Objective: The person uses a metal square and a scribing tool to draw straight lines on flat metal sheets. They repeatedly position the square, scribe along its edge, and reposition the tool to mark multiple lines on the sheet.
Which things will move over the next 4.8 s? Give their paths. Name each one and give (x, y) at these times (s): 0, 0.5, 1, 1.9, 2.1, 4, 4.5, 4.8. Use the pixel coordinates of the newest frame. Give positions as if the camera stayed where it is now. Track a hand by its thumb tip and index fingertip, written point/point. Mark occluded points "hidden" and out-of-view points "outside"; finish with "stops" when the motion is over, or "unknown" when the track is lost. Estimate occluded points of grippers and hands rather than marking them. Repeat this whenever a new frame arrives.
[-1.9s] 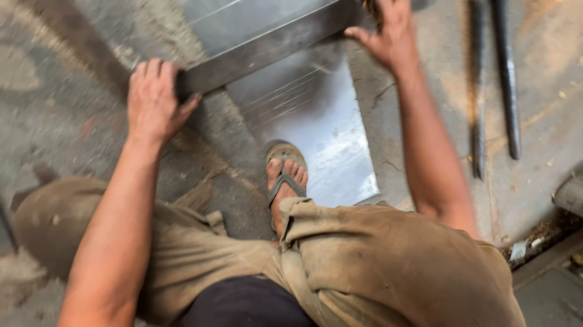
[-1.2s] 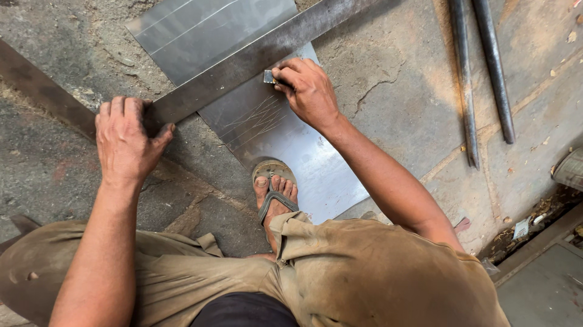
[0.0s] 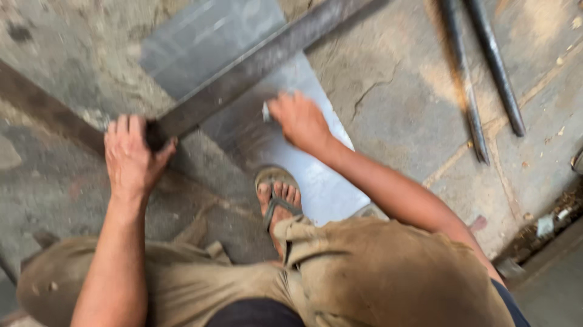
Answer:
L-shaped metal square: (232, 82) (232, 81) (234, 78) (232, 73) (226, 74) (517, 189) (471, 101) (376, 97)
small yellow and black scribing tool: (269, 111) (281, 81) (297, 113) (293, 78) (322, 14) outside (295, 64) (298, 89)
shiny rectangular metal sheet: (258, 114) (258, 114) (258, 114) (258, 114) (258, 114) (188, 87) (239, 131) (243, 142)
left hand: (174, 143)/(148, 125) (169, 147)/(143, 127) (167, 146)/(143, 126) (167, 139)/(143, 118) (166, 133)/(139, 110) outside (307, 84)/(304, 64) (254, 133)/(270, 126)
right hand: (282, 118)/(276, 113) (282, 88)/(284, 75) (294, 105)/(293, 104) (299, 89)/(300, 73) (284, 35)/(275, 14) (447, 219)/(450, 223) (439, 188)/(448, 192) (328, 97)/(325, 97)

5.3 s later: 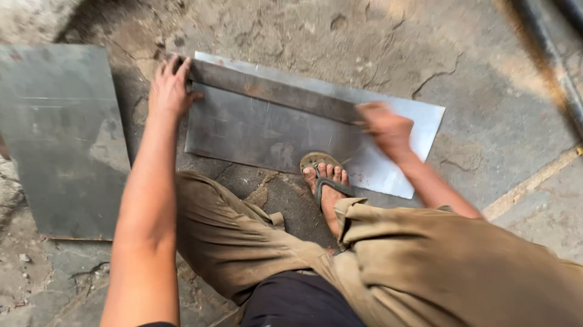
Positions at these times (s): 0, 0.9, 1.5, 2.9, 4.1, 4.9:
L-shaped metal square: (269, 91) (276, 98) (276, 103) (293, 107) (293, 96) (299, 98)
small yellow and black scribing tool: (363, 123) (411, 142) (413, 144) (427, 146) (443, 109) (221, 63)
left hand: (201, 95)/(188, 58) (191, 92)/(178, 66) (179, 102)/(171, 76) (198, 101)/(189, 68) (289, 104)/(242, 80) (300, 103)/(258, 83)
right hand: (366, 119)/(360, 106) (403, 144)/(412, 119) (405, 147)/(413, 120) (418, 149)/(426, 128) (434, 122)/(435, 108) (232, 68)/(217, 60)

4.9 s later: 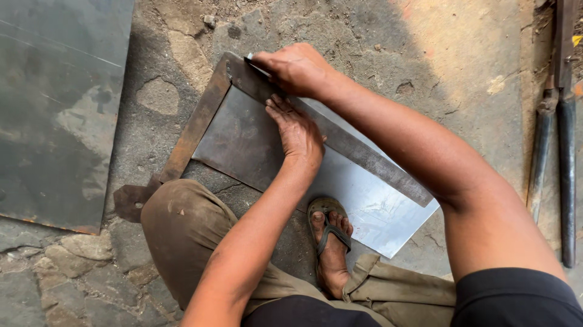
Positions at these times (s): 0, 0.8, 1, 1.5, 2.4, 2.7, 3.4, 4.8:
L-shaped metal square: (323, 130) (303, 122) (297, 121) (292, 117) (278, 133) (294, 147) (280, 159) (275, 156)
small yellow and black scribing tool: (260, 65) (436, 198) (475, 232) (381, 162) (374, 211) (375, 210) (367, 211) (364, 211)
left hand: (321, 134)/(287, 98) (308, 134)/(267, 97) (302, 130)/(259, 90) (291, 127)/(248, 84) (239, 145)/(232, 104) (209, 104)/(214, 61) (185, 120)/(194, 90) (179, 111)/(180, 86)
right hand: (269, 75)/(257, 59) (451, 211)/(436, 204) (488, 241)/(482, 235) (400, 172)/(380, 159) (362, 226)/(380, 207) (364, 223)/(380, 205) (359, 223)/(373, 206) (358, 219)/(372, 204)

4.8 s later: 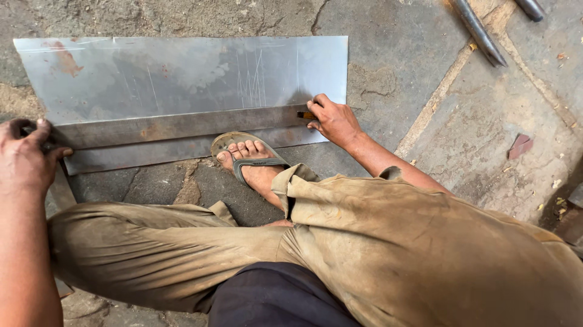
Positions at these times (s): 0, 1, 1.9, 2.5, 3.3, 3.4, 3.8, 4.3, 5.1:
L-shaped metal square: (182, 125) (184, 129) (188, 128) (178, 134) (196, 122) (196, 122) (186, 122) (172, 131) (183, 131)
small yellow and black scribing tool: (307, 115) (314, 117) (317, 116) (310, 120) (291, 11) (231, 31) (93, 113) (241, 111) (314, 122)
left hand: (70, 148)/(46, 125) (72, 156)/(49, 128) (81, 155)/(61, 126) (75, 154)/(58, 135) (91, 144)/(58, 118) (84, 136)/(60, 117) (72, 127)/(67, 125) (93, 149)/(65, 133) (90, 163)/(55, 130)
right hand: (308, 127)/(308, 104) (315, 128)/(315, 105) (318, 129)/(318, 106) (311, 134)/(315, 107) (299, 31)/(291, 12) (242, 48)/(234, 33) (114, 113)/(92, 111) (270, 109)/(240, 106) (313, 140)/(315, 101)

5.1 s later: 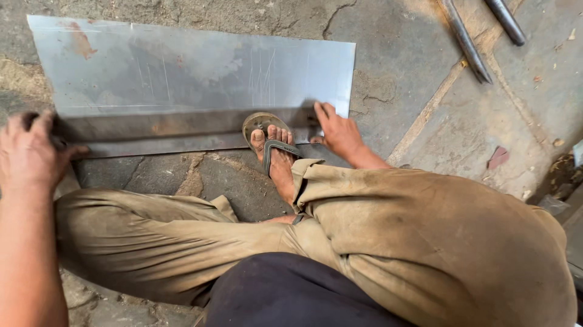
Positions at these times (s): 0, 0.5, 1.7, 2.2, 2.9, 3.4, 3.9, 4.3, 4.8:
L-shaped metal square: (187, 124) (192, 105) (194, 110) (190, 114) (184, 115) (182, 114) (180, 115) (191, 115) (204, 113)
small yellow and black scribing tool: (316, 123) (314, 100) (315, 110) (315, 114) (312, 109) (310, 107) (310, 107) (324, 102) outside
left hand: (86, 150)/(51, 113) (75, 137)/(42, 98) (69, 130)/(43, 97) (70, 136)/(38, 101) (60, 144)/(30, 116) (65, 142)/(30, 110) (64, 142)/(35, 116) (69, 146)/(46, 122) (83, 137)/(51, 102)
right hand: (314, 141)/(319, 102) (311, 120)/(316, 84) (312, 120)/(315, 94) (312, 125)/(315, 98) (311, 122)/(313, 96) (307, 122)/(312, 94) (310, 120)/(312, 95) (318, 116)/(321, 91) (358, 17)/outside

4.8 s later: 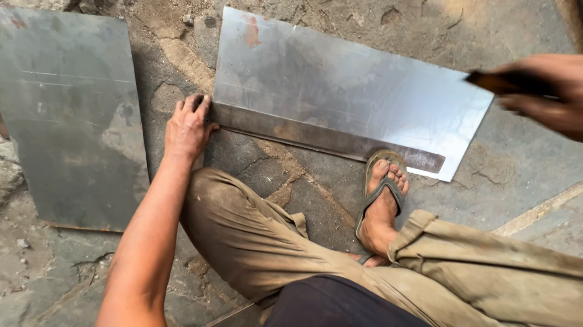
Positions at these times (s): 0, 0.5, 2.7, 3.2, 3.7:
L-shaped metal square: (310, 136) (307, 137) (295, 131) (400, 47) (361, 19)
small yellow and black scribing tool: (496, 83) (312, 97) (486, 159) (444, 98) (471, 122)
left hand: (215, 128)/(207, 96) (217, 130)/(209, 100) (201, 124)/(183, 93) outside (317, 64)/(308, 26)
right hand: (502, 101)/(496, 79) (313, 110)/(311, 99) (487, 178)/(488, 161) (411, 88)/(408, 90) (447, 121)/(465, 122)

